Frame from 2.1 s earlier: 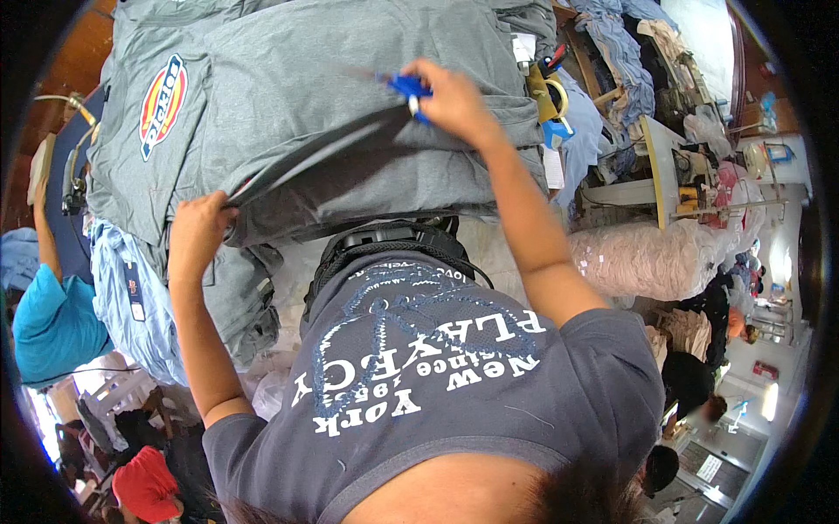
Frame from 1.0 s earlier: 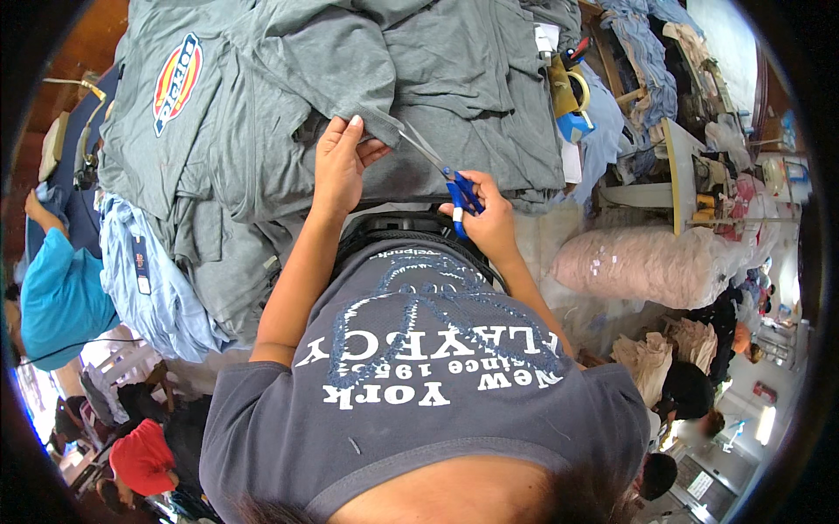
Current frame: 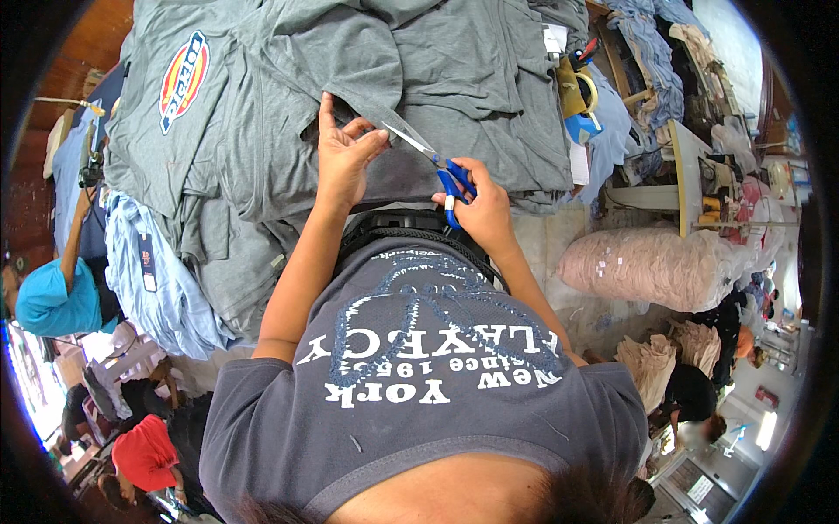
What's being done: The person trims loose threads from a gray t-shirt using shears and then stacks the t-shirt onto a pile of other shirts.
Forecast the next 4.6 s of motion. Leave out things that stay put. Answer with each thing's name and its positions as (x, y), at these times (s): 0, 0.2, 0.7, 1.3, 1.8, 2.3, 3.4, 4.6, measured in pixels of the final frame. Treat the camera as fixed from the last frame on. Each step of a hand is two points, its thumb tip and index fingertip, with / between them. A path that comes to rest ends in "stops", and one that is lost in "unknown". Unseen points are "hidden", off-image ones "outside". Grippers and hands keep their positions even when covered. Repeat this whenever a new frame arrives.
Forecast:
blue-handled shears: (439, 164) (436, 160) (439, 163) (434, 157) (431, 151) (425, 144) (594, 127) hidden
gray Dickies t-shirt: (378, 98) (377, 98) (376, 100) (376, 99) (374, 99) (372, 98) (407, 85) (407, 97)
left hand: (387, 135)/(333, 95) (387, 140)/(334, 99) (387, 134)/(345, 103) (389, 131)/(355, 102) (383, 130)/(358, 103) (379, 127)/(357, 101) (358, 93)/(337, 71) (261, 158)/(264, 156)
right hand: (437, 196)/(460, 166) (435, 195)/(456, 164) (437, 198)/(455, 171) (432, 191)/(452, 162) (426, 184)/(447, 153) (420, 181)/(442, 148) (587, 159)/(601, 134) (577, 155)/(585, 149)

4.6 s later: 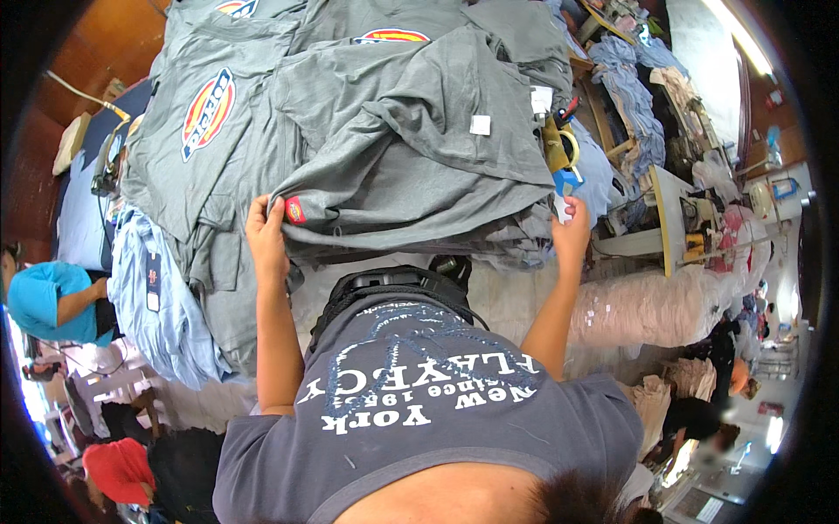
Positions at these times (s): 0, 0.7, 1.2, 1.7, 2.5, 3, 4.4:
gray Dickies t-shirt: (413, 155) (378, 118) (412, 194) (442, 262) (491, 336) (535, 318) (478, 303)
left hand: (279, 197)/(281, 197) (410, 258)/(425, 236) (390, 226)/(397, 219) (337, 274)/(350, 264) (477, 343)/(475, 342) (502, 234)/(505, 243) (493, 270)/(516, 291)
right hand: (562, 206)/(569, 200) (415, 44)/(414, 23) (435, 253)/(432, 238) (549, 301)/(545, 289) (487, 347)/(488, 343) (629, 344)/(622, 332) (481, 321)/(462, 320)

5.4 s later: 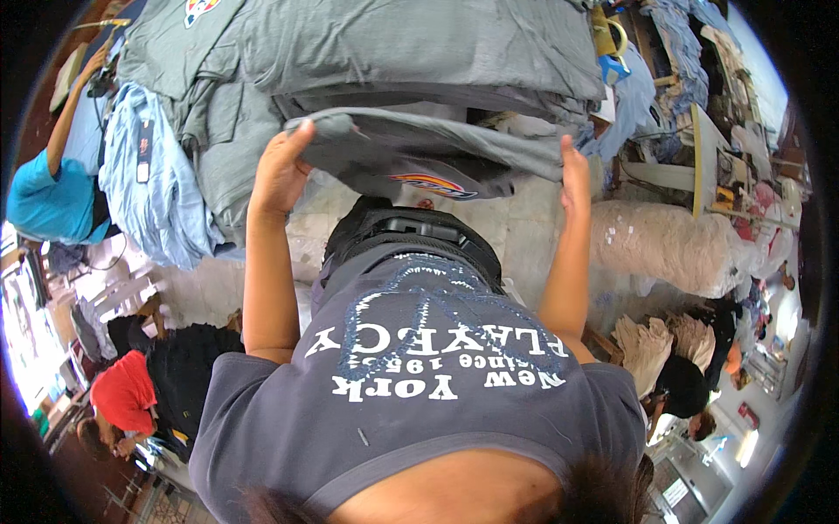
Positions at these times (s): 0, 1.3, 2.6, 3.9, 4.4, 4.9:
gray Dickies t-shirt: (419, 155) (422, 52) (431, 39) (478, 27) (456, 39) (437, 34)
left hand: (314, 121)/(342, 126) outside outside outside outside outside
right hand: (562, 140)/(551, 148) outside outside/(531, 5) (544, 121)/(563, 137) (574, 141)/(574, 150) outside

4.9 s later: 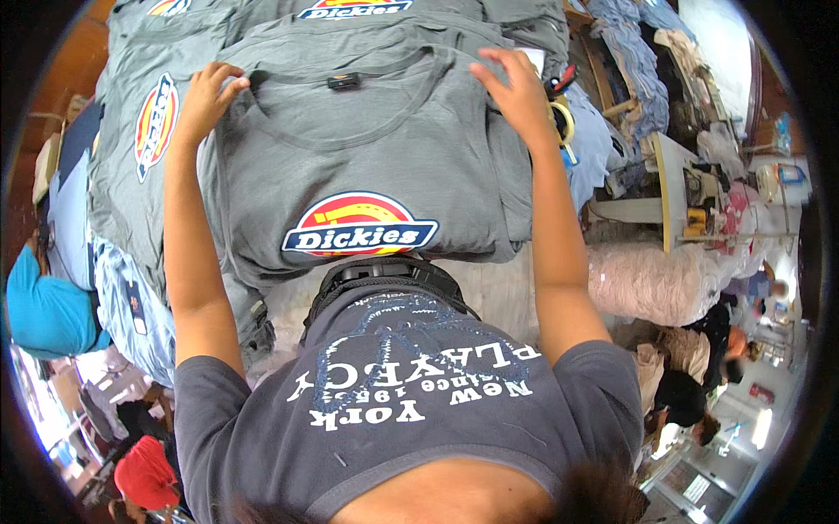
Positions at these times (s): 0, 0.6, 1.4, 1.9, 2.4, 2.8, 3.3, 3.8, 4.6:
left hand: (248, 79)/(240, 70) (251, 66)/(232, 73) (351, 116)/(339, 85) (354, 118)/(342, 88) (341, 104)/(339, 81) (337, 68)/(335, 63) (340, 69)/(342, 69) (351, 76)/(344, 67) (347, 70)/(342, 62)
right hand: (476, 75)/(488, 63) (423, 39)/(447, 32) (425, 41)/(450, 39) (425, 42)/(447, 37) (405, 46)/(417, 34) (341, 86)/(349, 75) (348, 96)/(352, 92) (358, 73)/(364, 64) (361, 69)/(362, 59)

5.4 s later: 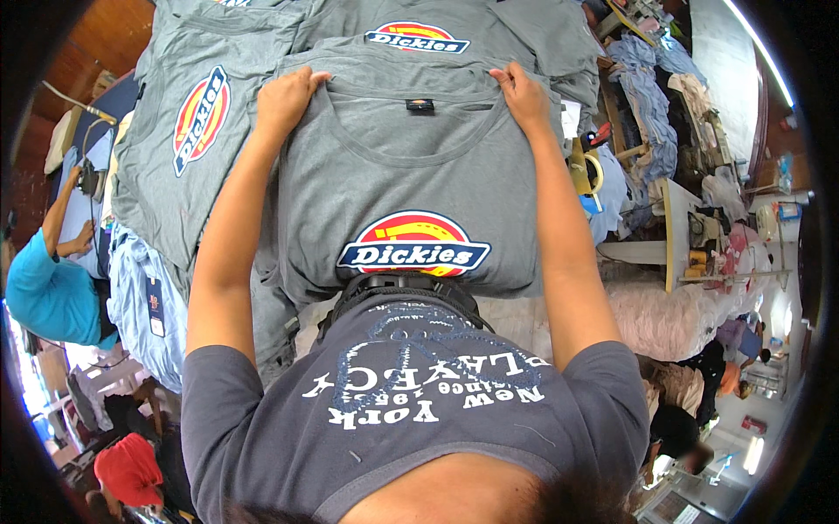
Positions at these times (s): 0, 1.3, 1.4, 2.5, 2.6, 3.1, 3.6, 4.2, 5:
gray Dickies t-shirt: (413, 203) (404, 212) (403, 209) (407, 228) (406, 227) (382, 230) (376, 228) (438, 219) (433, 226)
left hand: (326, 72)/(301, 80) (296, 240)/(276, 235) (304, 246)/(281, 239) (347, 319)/(338, 309) (350, 320)/(333, 312) (271, 277)/(248, 277) (266, 269)/(242, 253) (459, 113)/(467, 101) (366, 127)/(389, 126)
right hand: (493, 73)/(511, 82) (338, 71)/(340, 59) (301, 101)/(298, 88) (479, 112)/(482, 108) (479, 110)/(482, 107) (403, 39)/(395, 36) (361, 61)/(359, 43) (549, 285)/(553, 275) (527, 300)/(544, 294)

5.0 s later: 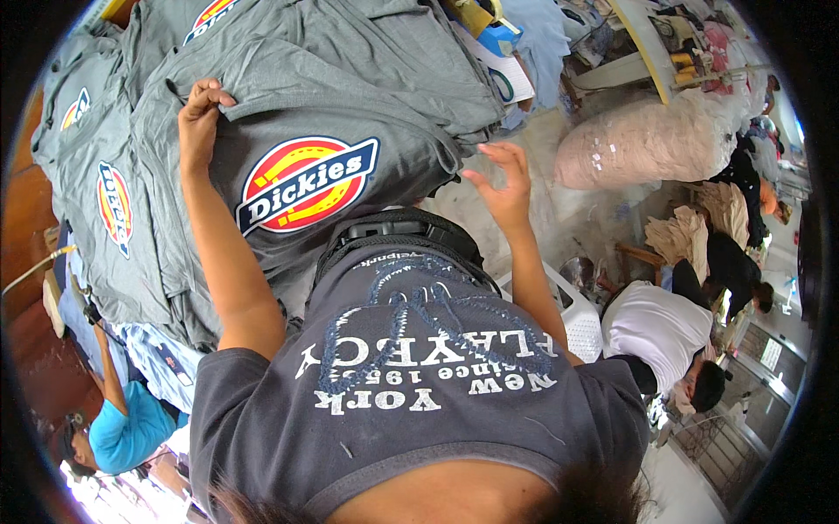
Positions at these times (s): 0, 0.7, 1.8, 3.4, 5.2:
gray Dickies t-shirt: (334, 151) (319, 151) (288, 158) (70, 127) (287, 170)
left hand: (216, 115)/(228, 101) (220, 121)/(232, 105) (168, 162)/(169, 130) unknown
right hand: (472, 171)/(489, 155) (469, 167)/(475, 155) (382, 111)/(359, 109) unknown

